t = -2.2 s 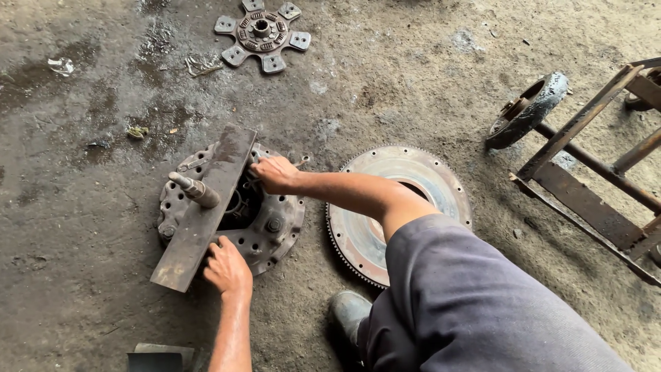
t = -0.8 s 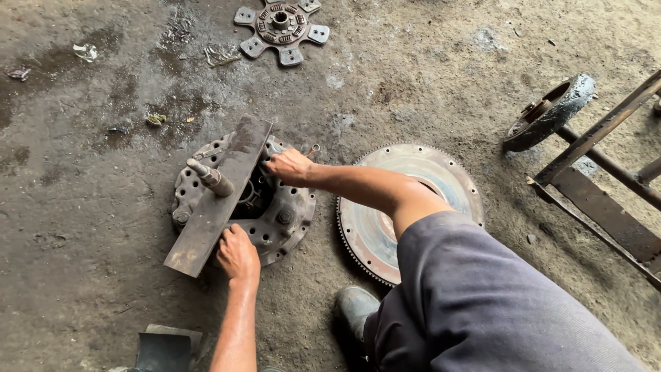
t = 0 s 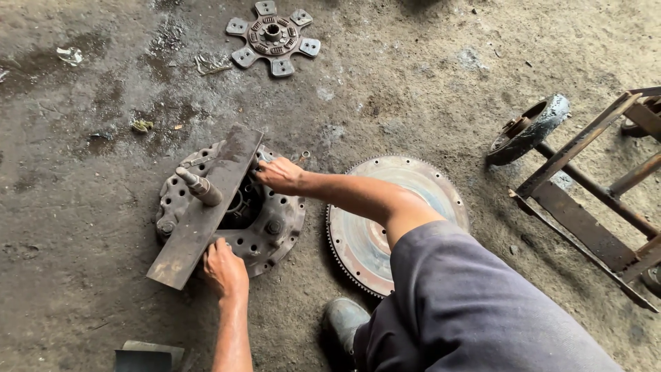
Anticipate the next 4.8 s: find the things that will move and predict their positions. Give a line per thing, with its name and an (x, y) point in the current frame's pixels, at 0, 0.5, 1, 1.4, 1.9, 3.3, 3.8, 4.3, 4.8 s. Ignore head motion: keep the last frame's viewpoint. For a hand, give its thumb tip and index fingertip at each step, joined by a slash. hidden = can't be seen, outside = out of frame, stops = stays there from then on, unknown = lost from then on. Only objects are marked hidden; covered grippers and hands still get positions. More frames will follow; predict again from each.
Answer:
silver ring wrench: (282, 167) (284, 172) (296, 159) (275, 178) (277, 175) (227, 264) (249, 248) (263, 241) (236, 191)
small silver bolt: hidden hidden (226, 235) (233, 243) (240, 243) hidden (107, 299) (102, 309) (96, 319)
small silver bolt: hidden hidden hidden hidden hidden hidden (123, 288) (116, 300) (107, 314)
left hand: (228, 246)/(225, 242) (227, 246)/(224, 244) (231, 233)/(225, 227) (239, 241)/(235, 239) (239, 243)/(240, 240) (218, 266)/(222, 263) (129, 283)/(124, 287) (107, 299)/(99, 301) (184, 236)/(159, 244)
right hand: (268, 175)/(266, 174) (276, 180)/(273, 180) (282, 177)/(283, 170) (258, 185)/(255, 179) (266, 182)/(262, 177) (228, 281)/(226, 267) (246, 258)/(246, 252) (251, 249)/(264, 246) (231, 216)/(240, 204)

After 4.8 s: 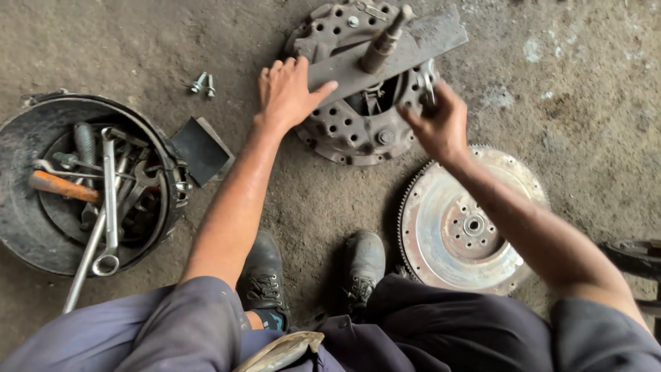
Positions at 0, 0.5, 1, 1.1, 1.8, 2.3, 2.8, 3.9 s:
silver ring wrench: (430, 88) (416, 102) (399, 134) (391, 130) (347, 27) (331, 10) outside outside
left hand: (334, 82)/(301, 67) (324, 77)/(295, 71) (327, 71)/(298, 52) (346, 84)/(329, 63) outside (377, 16)/(369, 6) (361, 26)/(362, 20) (358, 39)/(364, 24)
right hand: (402, 107)/(417, 103) (403, 82)/(396, 93) (391, 116)/(383, 117) (389, 110)/(380, 109) (409, 85)/(411, 64) (424, 28)/(415, 23) (398, 33)/(398, 19) (397, 45)/(400, 30)

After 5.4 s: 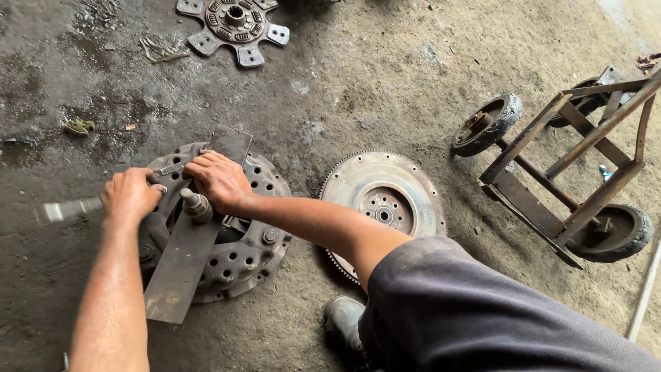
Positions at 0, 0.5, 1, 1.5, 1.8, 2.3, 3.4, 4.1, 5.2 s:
silver ring wrench: (98, 204) (128, 225) (103, 174) (140, 196) (95, 193) (148, 193) (147, 189) (92, 177) (105, 193)
left hand: (160, 188)/(154, 177) (164, 186)/(154, 183) (160, 180)/(159, 169) (155, 174)/(147, 177) (156, 175)/(153, 162) (167, 174)/(158, 176) (159, 172)/(148, 177) (148, 169)/(146, 158) (152, 166)/(138, 163)
right hand: (191, 181)/(189, 175) (191, 179)/(190, 173) (194, 173)/(189, 166) (190, 170)/(185, 162) (189, 169)/(185, 162) (192, 170)/(189, 162) (190, 165)/(189, 158) (186, 166)/(180, 155) (184, 163)/(179, 148)

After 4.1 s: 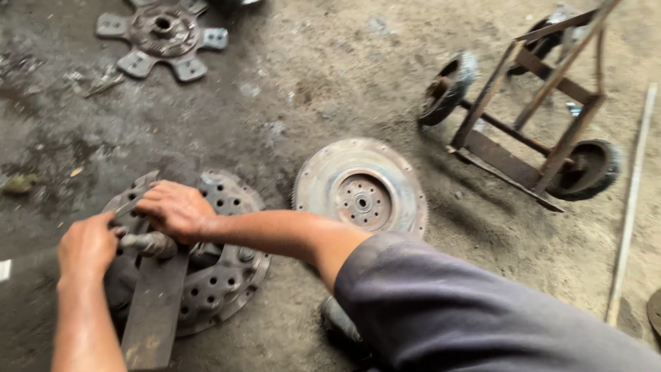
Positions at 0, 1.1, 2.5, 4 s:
silver ring wrench: (57, 255) (78, 265) (101, 234) (103, 238)
left hand: (115, 230)/(111, 219) (120, 224)/(105, 225) (117, 219)/(106, 223) (121, 217)/(108, 224)
right hand: (147, 221)/(138, 211) (147, 218)/(136, 204) (148, 214)/(136, 199) (149, 211)/(137, 195)

